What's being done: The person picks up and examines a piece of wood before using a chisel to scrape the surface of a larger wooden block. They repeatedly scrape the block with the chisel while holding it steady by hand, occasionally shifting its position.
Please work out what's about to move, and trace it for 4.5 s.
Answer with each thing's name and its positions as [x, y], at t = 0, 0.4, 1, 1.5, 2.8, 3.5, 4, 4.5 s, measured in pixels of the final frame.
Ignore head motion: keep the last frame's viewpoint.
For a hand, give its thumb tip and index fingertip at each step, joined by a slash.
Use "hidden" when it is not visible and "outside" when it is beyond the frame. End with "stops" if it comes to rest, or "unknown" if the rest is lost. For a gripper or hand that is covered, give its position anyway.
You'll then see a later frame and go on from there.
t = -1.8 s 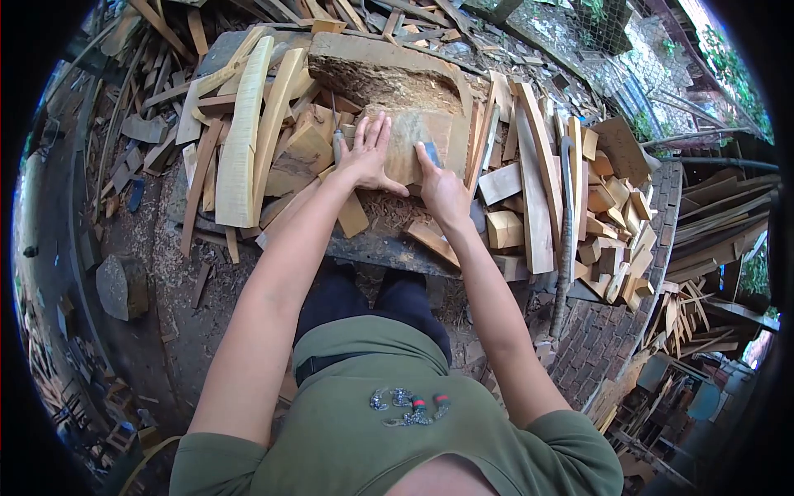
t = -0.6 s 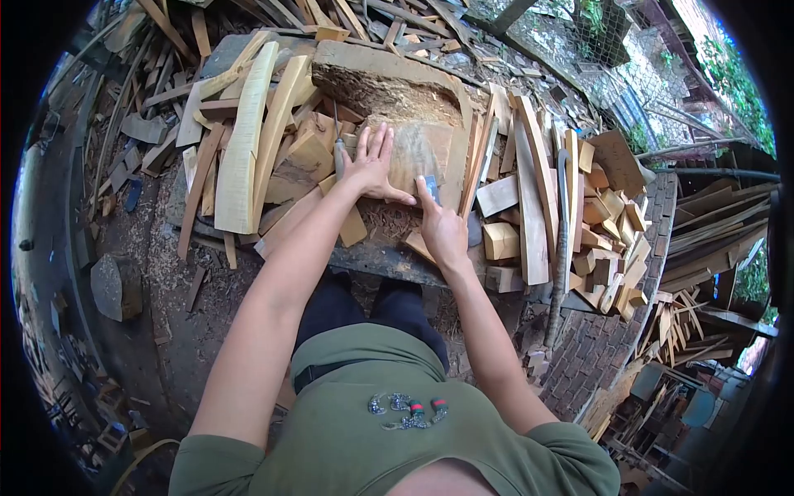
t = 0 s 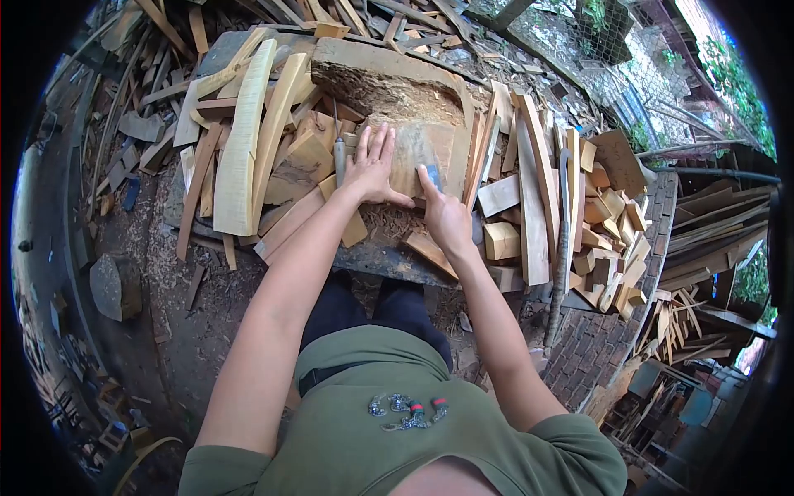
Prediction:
blue-gray flat scraping blade: [432, 176] [433, 152] [438, 167] [446, 179] [450, 168] [443, 157] [439, 145] [429, 140]
right hand: [431, 195]/[421, 170] [434, 170]/[422, 145] [440, 188]/[428, 163] [450, 204]/[437, 177] [452, 187]/[440, 160] [444, 173]/[432, 148] [440, 164]/[428, 135] [430, 157]/[417, 126]

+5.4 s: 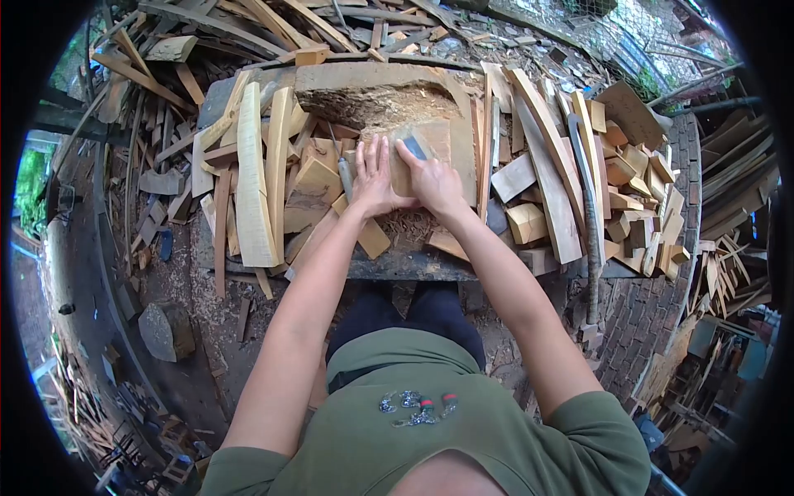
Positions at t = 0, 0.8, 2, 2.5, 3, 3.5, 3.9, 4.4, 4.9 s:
blue-gray flat scraping blade: [414, 149] [413, 151] [424, 179] [424, 182] [424, 182] [421, 182] [412, 172] [404, 171] [414, 187]
left hand: [419, 208]/[381, 139] [415, 208]/[362, 147] [416, 207]/[362, 147] [416, 208]/[361, 147] [417, 208]/[361, 146] [416, 207]/[361, 146] [417, 207]/[355, 154] [404, 206]/[358, 153] [389, 179]/[362, 153]
right hand: [420, 169]/[399, 143] [420, 168]/[401, 145] [429, 196]/[409, 171] [432, 205]/[411, 179] [431, 200]/[409, 175] [429, 202]/[407, 179] [420, 190]/[399, 168] [411, 190]/[389, 166] [423, 205]/[397, 179]

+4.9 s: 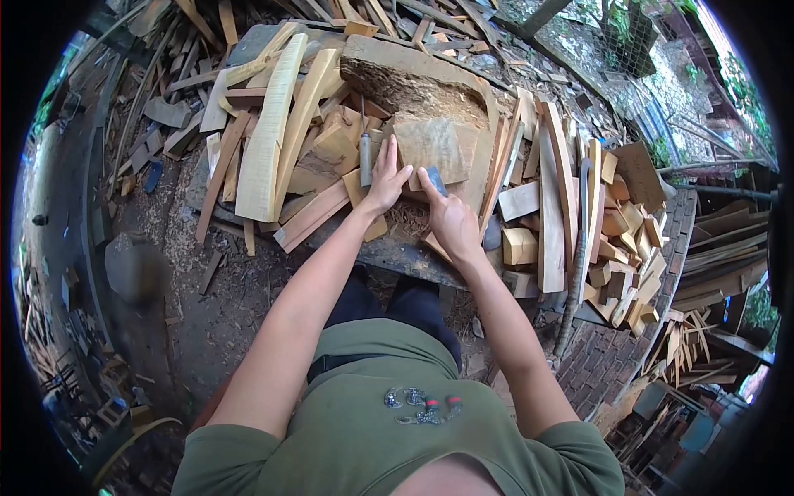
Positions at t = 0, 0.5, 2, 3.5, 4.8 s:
blue-gray flat scraping blade: [435, 181] [435, 176] [451, 180] [447, 165] [438, 148]
left hand: [410, 167]/[390, 134] [412, 167]/[389, 134] [410, 143]/[386, 121] [404, 140]/[390, 124] [400, 138]/[391, 123]
right hand: [439, 200]/[422, 168] [436, 196]/[421, 168] [456, 203]/[439, 171] [454, 183]/[437, 156] [441, 168]/[426, 141]

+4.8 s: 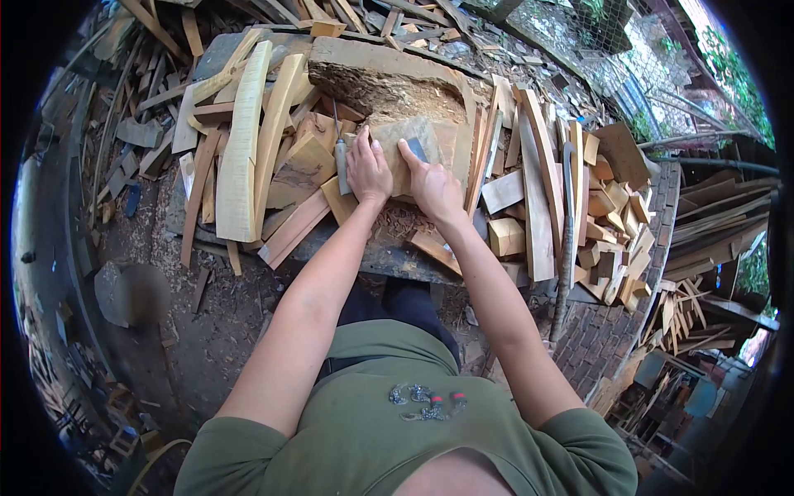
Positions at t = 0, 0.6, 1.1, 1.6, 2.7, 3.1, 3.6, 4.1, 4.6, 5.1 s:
blue-gray flat scraping blade: [417, 150] [414, 168] [412, 179] [418, 163] [442, 162] [439, 135] [435, 124] [435, 123] [438, 131] [443, 142]
right hand: [421, 171]/[403, 144] [416, 187]/[398, 157] [417, 202]/[397, 171] [422, 183]/[402, 154] [446, 185]/[428, 156] [442, 152]/[425, 125] [438, 140]/[422, 113] [439, 142]/[424, 114] [440, 151]/[424, 124] [444, 159]/[430, 132]

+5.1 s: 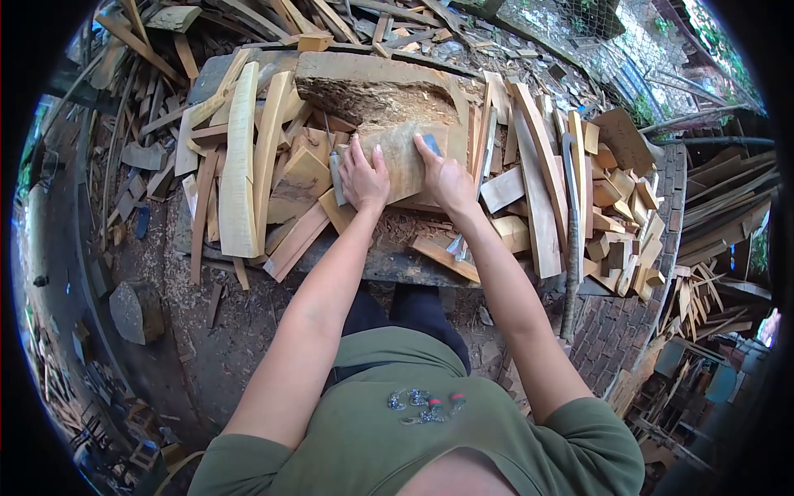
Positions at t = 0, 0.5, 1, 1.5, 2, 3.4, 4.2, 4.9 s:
blue-gray flat scraping blade: [432, 145] [439, 154] [444, 165] [454, 192] [436, 165] [416, 135] [414, 164] [403, 149]
right hand: [435, 162]/[418, 137] [442, 171]/[428, 145] [446, 186]/[432, 157] [459, 212]/[441, 181] [439, 183]/[431, 156] [421, 154]/[409, 128] [420, 181]/[406, 153] [408, 168]/[394, 142]

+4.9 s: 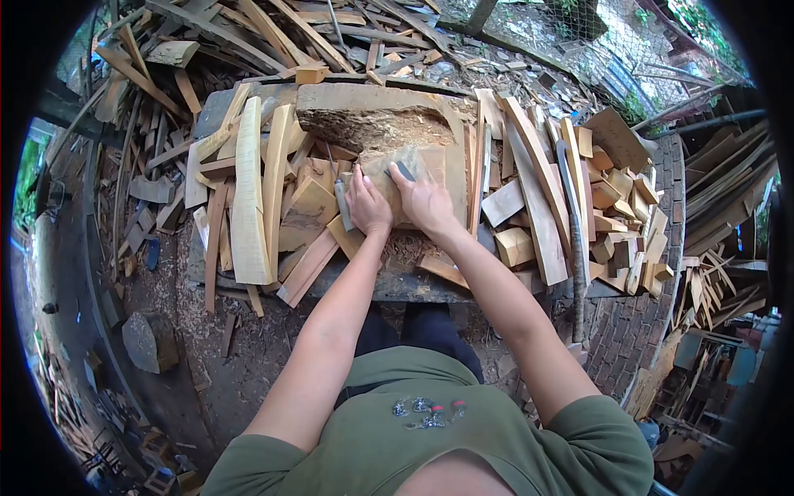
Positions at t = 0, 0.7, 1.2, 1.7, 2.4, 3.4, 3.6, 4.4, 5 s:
small square wooden block: [395, 185] [395, 185] [395, 185] [395, 184] [394, 184] [417, 187] [405, 209] [411, 209] hidden
blue-gray flat scraping blade: [403, 172] [416, 195] [424, 195] [426, 184] [415, 155] [473, 261] [473, 261] [450, 235] [454, 231]
left hand: [366, 177]/[356, 164] [365, 175]/[355, 164] [379, 174]/[355, 164] [379, 174]/[356, 164] [371, 175]/[358, 164] [408, 248]/[436, 210] [419, 262]/[429, 199] [418, 240]/[420, 178] unknown
right hand: [409, 190]/[394, 167] [420, 212]/[404, 187] [432, 213]/[416, 186] [431, 203]/[416, 179] [416, 171]/[404, 149] [468, 275]/[472, 253] [468, 276]/[473, 255] [449, 252]/[449, 227] [453, 250]/[450, 222]

